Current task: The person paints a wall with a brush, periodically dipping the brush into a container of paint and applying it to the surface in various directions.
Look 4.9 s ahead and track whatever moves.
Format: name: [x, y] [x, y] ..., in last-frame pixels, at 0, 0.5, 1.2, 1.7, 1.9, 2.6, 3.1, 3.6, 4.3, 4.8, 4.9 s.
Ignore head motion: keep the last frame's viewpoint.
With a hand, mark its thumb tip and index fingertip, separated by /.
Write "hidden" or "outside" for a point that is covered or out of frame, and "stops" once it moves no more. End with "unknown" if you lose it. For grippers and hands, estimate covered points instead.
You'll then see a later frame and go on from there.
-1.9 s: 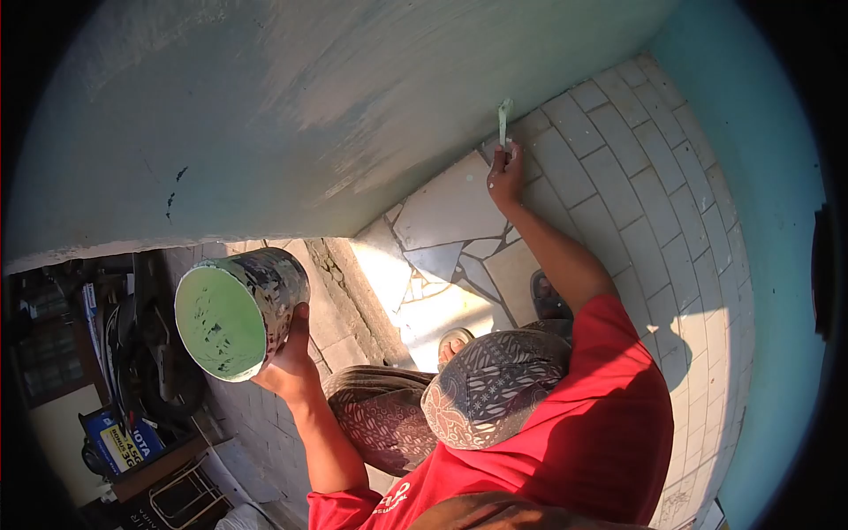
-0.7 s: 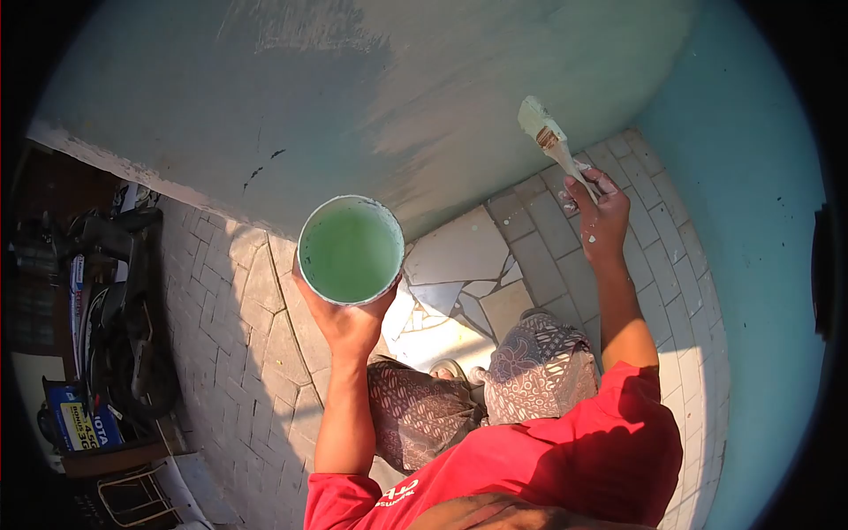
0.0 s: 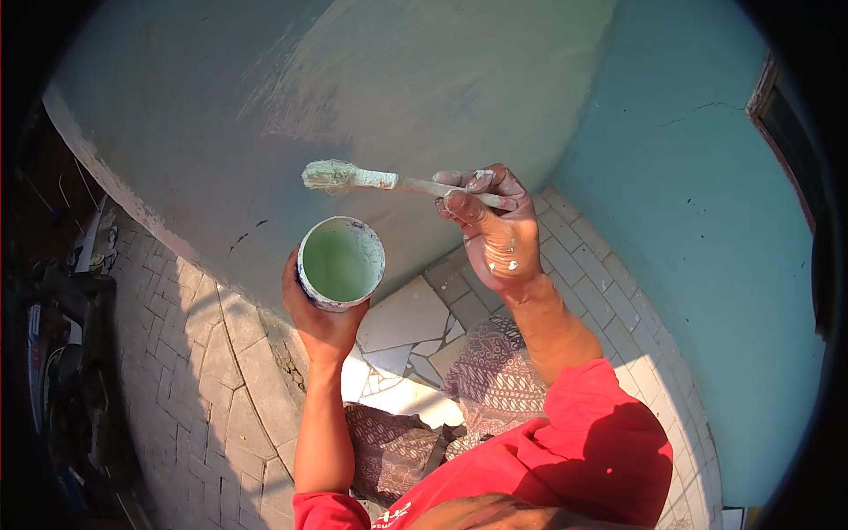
paint container: [341, 262] [337, 260] [380, 260] [399, 239] [417, 211] [433, 204] [424, 220] [434, 208] [422, 215] [409, 234] [415, 233]
paintbrush: [394, 182] [425, 153] [613, 147] [505, 134] [516, 133] [490, 168] [592, 142] [496, 194] [502, 123] [609, 104] [586, 103]
left hand: [365, 288]/[301, 252] [363, 284]/[297, 248] [414, 278]/[352, 243] [440, 253]/[381, 230] [457, 231]/[401, 203] [467, 223]/[423, 198] [462, 242]/[411, 213] [471, 231]/[417, 198] [462, 238]/[410, 202] [456, 252]/[395, 224] [462, 251]/[402, 223]
right hand: [465, 193]/[475, 179] [491, 166]/[470, 160] [620, 161]/[615, 156] [514, 160]/[510, 151] [539, 148]/[528, 152] [500, 195]/[495, 186] [591, 150]/[587, 152] [512, 210]/[504, 211] [519, 150]/[511, 142] [612, 110]/[610, 113] [586, 113]/[587, 116]

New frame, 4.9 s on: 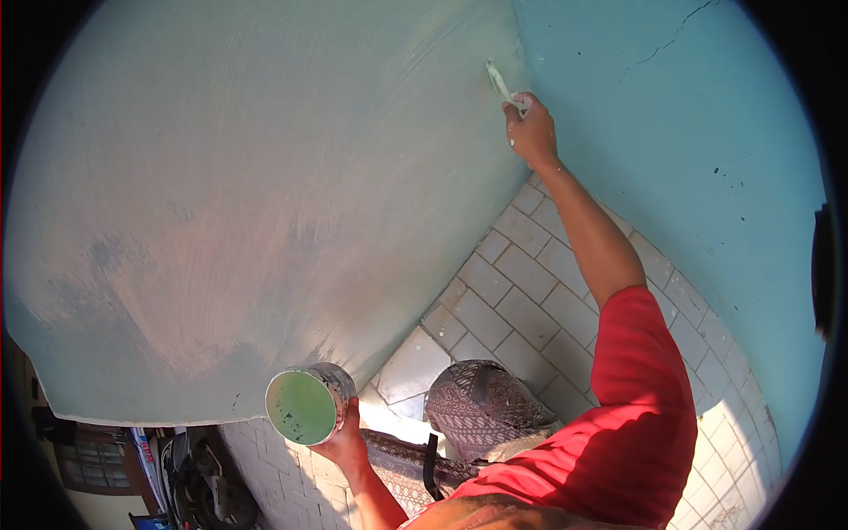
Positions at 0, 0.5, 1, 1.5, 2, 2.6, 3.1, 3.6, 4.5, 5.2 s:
paint container: [309, 404] [303, 394] [309, 391] [309, 399] [310, 391] [297, 408] [300, 408] [324, 385] [323, 389] [303, 408]
paintbrush: [504, 87] [430, 193] [427, 194] outside [373, 139] [342, 208] [516, 120] [392, 311] [394, 332] [441, 293]
left hand: [356, 400]/[303, 392] [352, 390]/[298, 381] [353, 389]/[302, 380] [352, 397]/[302, 389] [359, 391]/[300, 379] [343, 400]/[288, 394] [341, 400]/[292, 398] [367, 380]/[323, 374] [360, 390]/[319, 379] [340, 407]/[303, 399]
right hand: [506, 105]/[515, 102] [455, 200]/[453, 195] [433, 226]/[439, 211] [539, 10]/[543, 6] [411, 145]/[415, 142] [370, 253]/[371, 233] [529, 133]/[534, 132] [402, 331]/[405, 323] [401, 354]/[408, 345] [437, 308]/[448, 304]

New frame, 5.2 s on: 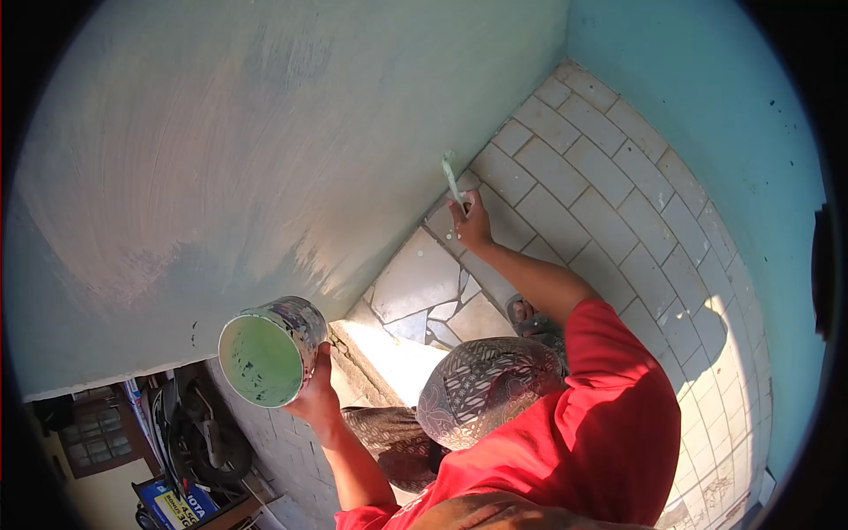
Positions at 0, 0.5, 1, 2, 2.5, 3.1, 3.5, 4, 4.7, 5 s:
paint container: [270, 352] [263, 357] [257, 362] [245, 383] [243, 395] [240, 385] stops
paintbrush: [453, 183] [412, 249] [230, 343] [238, 435] [240, 424] [227, 424] [225, 417] [226, 409] [213, 371] [211, 353]
left hand: [322, 345]/[269, 338] [305, 371]/[238, 351] [291, 382]/[230, 350] [277, 383]/[210, 383] [273, 385]/[207, 402] [269, 381]/[206, 393] [267, 377]/[207, 387] [269, 381]/[205, 393] [264, 382]/[208, 389] [270, 385]/[211, 385]
right hand: [448, 201]/[461, 198] [434, 264]/[438, 251] [283, 397]/[278, 379] [257, 444]/[244, 446] [259, 432]/[245, 433] [232, 429]/[225, 423] [236, 427]/[229, 416] [221, 411]/[222, 400] [206, 379]/[222, 363] [203, 353]/[223, 350]

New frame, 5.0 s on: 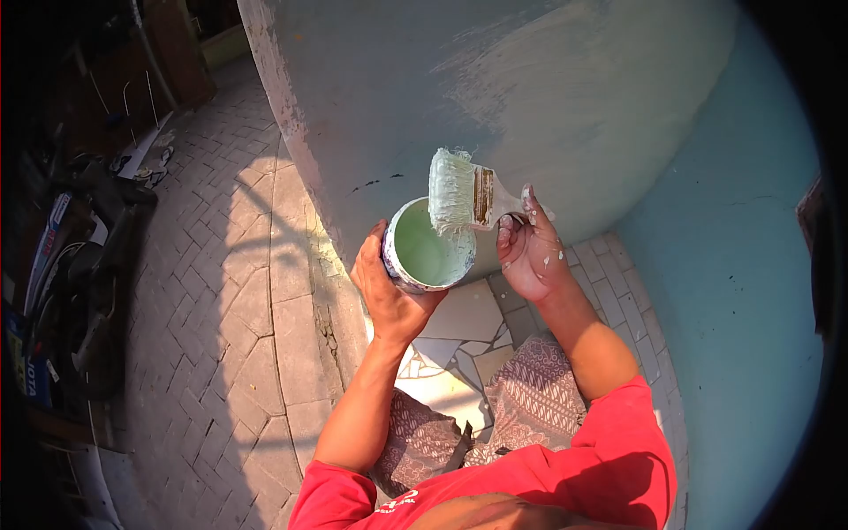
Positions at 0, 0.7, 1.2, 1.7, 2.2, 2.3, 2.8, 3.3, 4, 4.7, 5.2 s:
paint container: [429, 245] [385, 245] [367, 247] [351, 246] [349, 246] [349, 246] [336, 247] [337, 247] [346, 244] stops
paintbrush: [486, 197] outside outside [369, 100] outside outside [541, 46] [544, 19] [416, 136] [340, 49] outside
left hand: [448, 275]/[385, 227] [414, 263]/[334, 238] [396, 265]/[316, 244] [385, 260]/[304, 247] unknown
right hand: [528, 189]/[518, 204] outside outside [391, 137]/[375, 124] outside outside [527, 39]/[541, 31] [558, 32]/[565, 24] [432, 157]/[429, 139] [368, 66]/[359, 52] unknown

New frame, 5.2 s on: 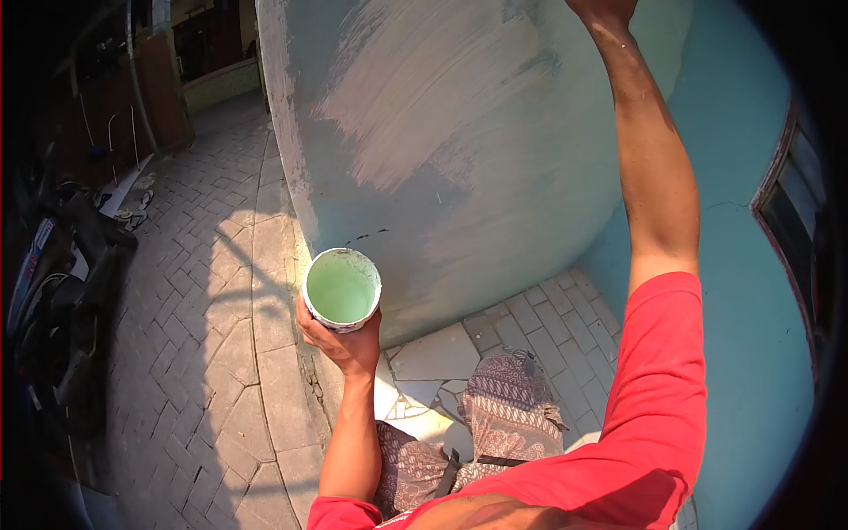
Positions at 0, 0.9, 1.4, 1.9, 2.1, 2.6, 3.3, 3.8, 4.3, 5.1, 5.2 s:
paint container: [342, 289] [328, 292] [299, 300] [290, 300] [299, 301] [307, 297] [303, 298] [301, 301] [306, 295] stops
paintbrush: [431, 84] [550, 42] [454, 146] [409, 220] [376, 287] [482, 189] [555, 168] [403, 233] [409, 226] [392, 247] [365, 284]
left hand: [374, 301]/[304, 293] [364, 298]/[292, 295] [339, 305]/[268, 307] [336, 303]/[269, 305] [343, 306]/[283, 304] [350, 304]/[293, 300] [347, 305]/[286, 301] [342, 305]/[286, 303] [348, 302]/[288, 299] stops
right hand: outside [528, 23]/[535, 21] [461, 151]/[463, 139] [418, 244]/[413, 240] [390, 299]/[386, 293] [484, 204]/[483, 201] [544, 145]/[549, 144] [412, 243]/[413, 236] [414, 253]/[408, 247] [400, 273]/[395, 268] [379, 304]/[375, 300]

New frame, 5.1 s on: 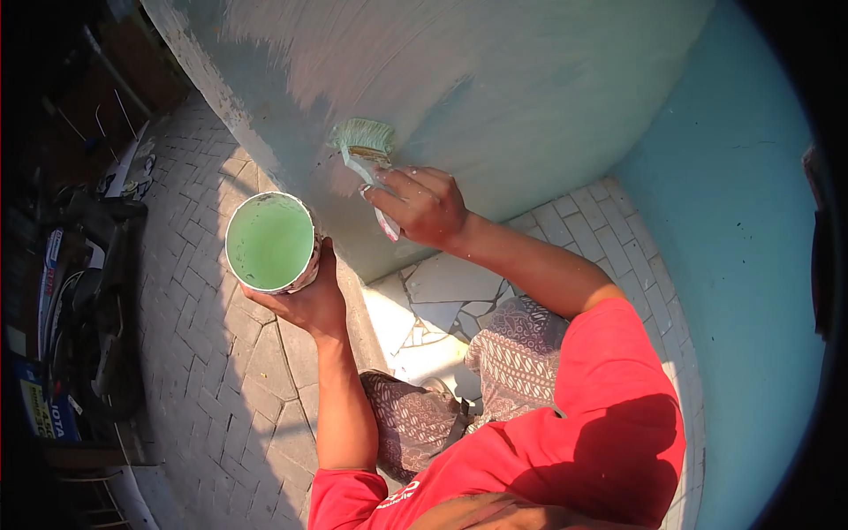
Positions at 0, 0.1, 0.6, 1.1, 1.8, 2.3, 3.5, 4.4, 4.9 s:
paint container: [273, 242] [273, 246] [272, 243] [273, 249] [274, 249] [279, 242] [268, 248] [227, 272] [231, 266]
paintbrush: [367, 166] [345, 213] [522, 75] [467, 125] [399, 202] [482, 116] [391, 213] [291, 206] outside
left hand: [328, 242]/[251, 252] [327, 244]/[250, 256] [325, 240]/[251, 251] [323, 246]/[255, 255] [331, 247]/[256, 254] [336, 242]/[261, 245] [322, 243]/[248, 255] [276, 256]/[200, 298] [280, 252]/[204, 291]
right hand: [382, 197]/[374, 192] [365, 235]/[358, 231] [524, 96]/[523, 92] [478, 139]/[484, 130] [413, 216]/[414, 210] [484, 140]/[480, 132] [402, 223]/[409, 214] [315, 218]/[297, 209] unknown

